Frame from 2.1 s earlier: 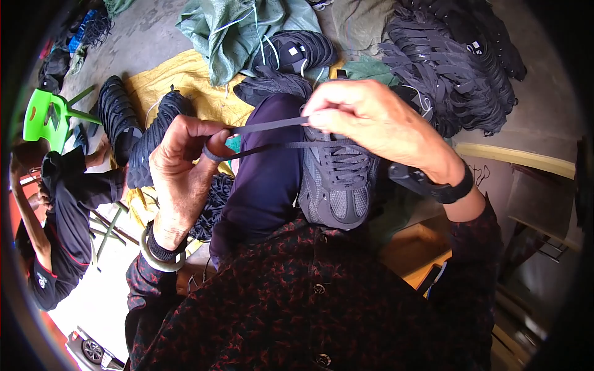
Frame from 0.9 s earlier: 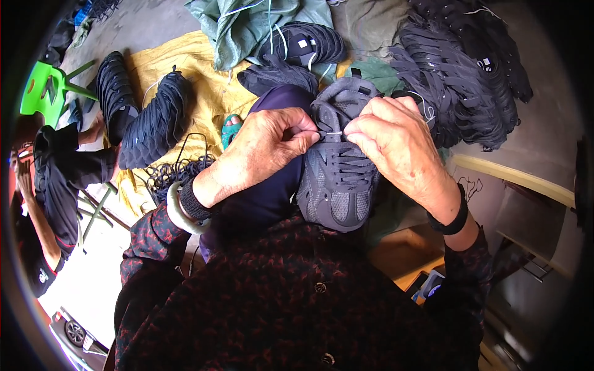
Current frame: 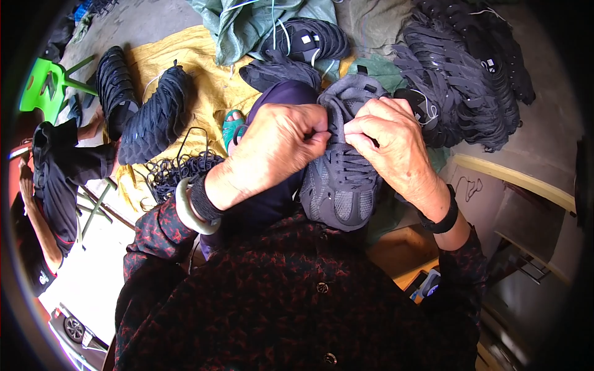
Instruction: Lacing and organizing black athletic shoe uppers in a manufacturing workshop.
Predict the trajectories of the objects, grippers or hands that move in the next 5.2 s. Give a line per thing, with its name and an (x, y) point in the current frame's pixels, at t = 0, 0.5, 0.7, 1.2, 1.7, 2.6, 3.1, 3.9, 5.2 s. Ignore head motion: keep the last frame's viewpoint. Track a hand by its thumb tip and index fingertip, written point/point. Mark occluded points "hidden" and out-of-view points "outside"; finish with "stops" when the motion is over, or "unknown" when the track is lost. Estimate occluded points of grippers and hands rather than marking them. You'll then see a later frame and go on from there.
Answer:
dark gray shoe upper: (341, 165) (343, 163) (349, 160) (349, 157) (351, 155) (352, 165) (350, 164) (341, 151) (243, 95)
dark flat shoelace: (347, 156) (349, 155) (359, 147) (355, 144) (353, 141) (362, 151) (359, 153) (347, 148) (228, 61)
left hand: (327, 140)/(321, 138) (323, 139)/(314, 133) (314, 141)/(308, 134) (311, 139)/(307, 139) (283, 134)/(292, 120) (365, 127)/(370, 118) (369, 129)/(372, 124) (319, 69)/(322, 62) (206, 61)/(212, 51)
right hand: (351, 138)/(355, 135) (354, 135)/(357, 135) (418, 135)/(421, 133) (502, 133)/(499, 129) (443, 111)/(437, 99) (401, 139)/(404, 139) (392, 131)/(389, 122) (396, 122)/(387, 106) (383, 135)/(366, 114)

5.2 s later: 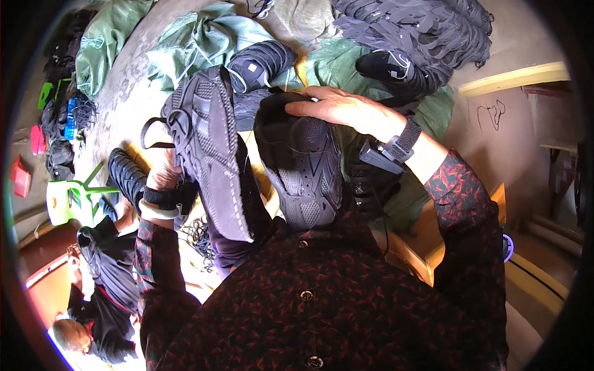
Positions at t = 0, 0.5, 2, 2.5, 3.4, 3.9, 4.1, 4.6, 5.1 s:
dark gray shoe upper: (210, 148) (184, 158) (251, 128) (258, 174) hidden hidden hidden hidden hidden
dark flat shoelace: (180, 132) (131, 148) (214, 129) (248, 183) hidden hidden hidden hidden hidden
dark gray shoe upper: (302, 162) (331, 117) (452, 94) (314, 173) (294, 158) (294, 159) (294, 163) stops
left hand: (162, 143)/(168, 130) (160, 157)/(166, 142) (184, 119)/(186, 102) (265, 109)/(266, 96) (243, 117)/(251, 107) (257, 123)/(261, 114) (252, 118)/(240, 86) (270, 117)/(266, 107) (262, 139)/(263, 128)
right hand: (316, 120)/(289, 112) (371, 78)/(358, 61) (497, 78)/(468, 56) (337, 127)/(323, 85) (293, 98)/(289, 80) (289, 104)/(282, 92) (288, 107)/(274, 103) (282, 109)/(277, 91) (281, 105)/(274, 96)

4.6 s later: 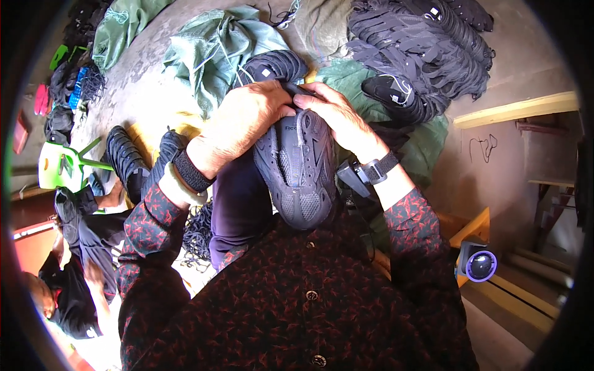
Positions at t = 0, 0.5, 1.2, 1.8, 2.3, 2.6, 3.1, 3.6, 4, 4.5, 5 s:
dark flat shoelace: hidden hidden hidden hidden hidden hidden hidden (214, 171) (298, 179) (320, 177) (275, 181)
left hand: (288, 109)/(285, 100) (276, 129)/(278, 120) (274, 118)/(274, 112) (201, 130)/(204, 133) (221, 218)/(217, 214) (239, 239)/(232, 237) (229, 229)/(226, 228) (205, 185)/(219, 179) (259, 226)/(273, 217) (207, 219)/(215, 224) (166, 226)/(171, 227)
right hand: (300, 104)/(295, 90) (298, 102)/(291, 95) (306, 93)/(296, 97) (283, 150)/(293, 103) (295, 145)/(302, 100) (293, 141)/(301, 99) (297, 139)/(301, 98) (254, 175)/(243, 181) (363, 76)/(358, 90) (476, 95)/(476, 97) (517, 98)/(515, 87)

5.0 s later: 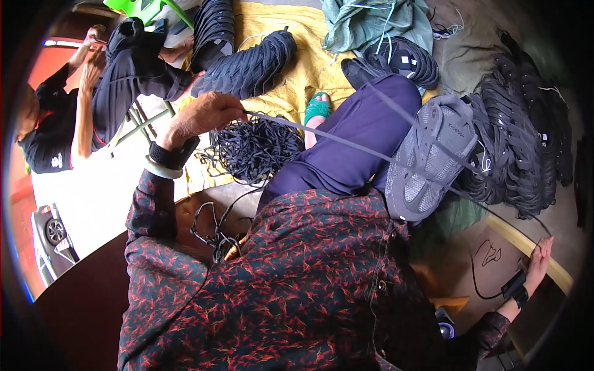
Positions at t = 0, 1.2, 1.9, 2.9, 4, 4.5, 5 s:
dark flat shoelace: (390, 160) (410, 236) (365, 216) (393, 215) stops
left hand: (242, 114)/(244, 119) (169, 87)/(171, 90) (147, 121)/(150, 120) (239, 114)/(239, 111) (411, 163)/(405, 152) (414, 164)/(406, 152) (415, 166)/(406, 153)
right hand: (547, 247)/(552, 240) (523, 286)/(525, 282) (528, 293)/(529, 287) (470, 183)/(466, 180) (439, 183)/(443, 182) stops

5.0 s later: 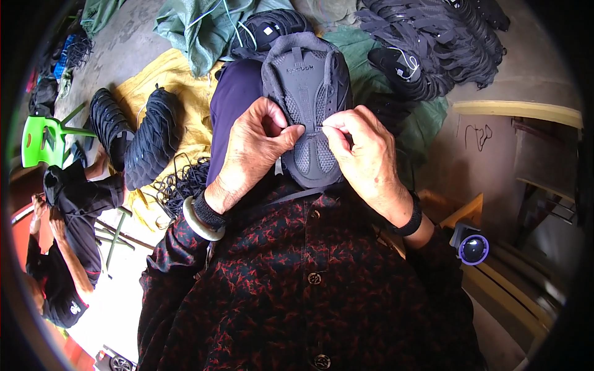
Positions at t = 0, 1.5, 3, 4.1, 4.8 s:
dark flat shoelace: (301, 194) (301, 128) (311, 121) (279, 132) (378, 3)
left hand: (301, 131)/(282, 127) (231, 133)/(229, 125) (33, 180)/(34, 172) (254, 105)/(247, 75) (376, 41)/(379, 38)
right hand: (330, 129)/(333, 124) (348, 129)/(349, 119) unknown

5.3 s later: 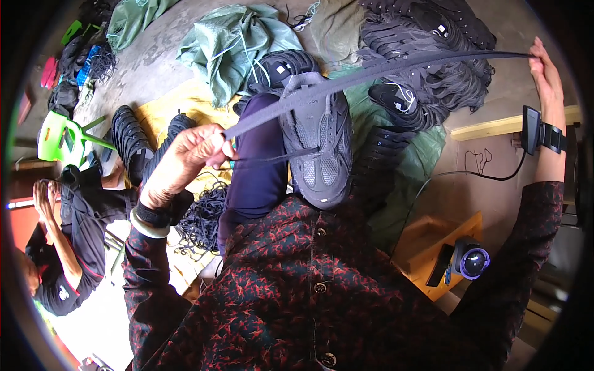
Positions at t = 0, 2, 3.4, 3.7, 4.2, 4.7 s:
dark flat shoelace: (302, 97) (297, 150) (325, 156) stops
left hand: (221, 138)/(226, 154) (196, 155)/(203, 154) (318, 155)/(315, 155) (316, 154)/(317, 154) (322, 156)/(325, 156) (326, 153)/(331, 154)
right hand: (533, 45)/(531, 34) (458, 111)/(452, 106) (341, 159)/(348, 161) (340, 162)/(346, 163) (334, 164)/(336, 170) (333, 161)/(333, 167)

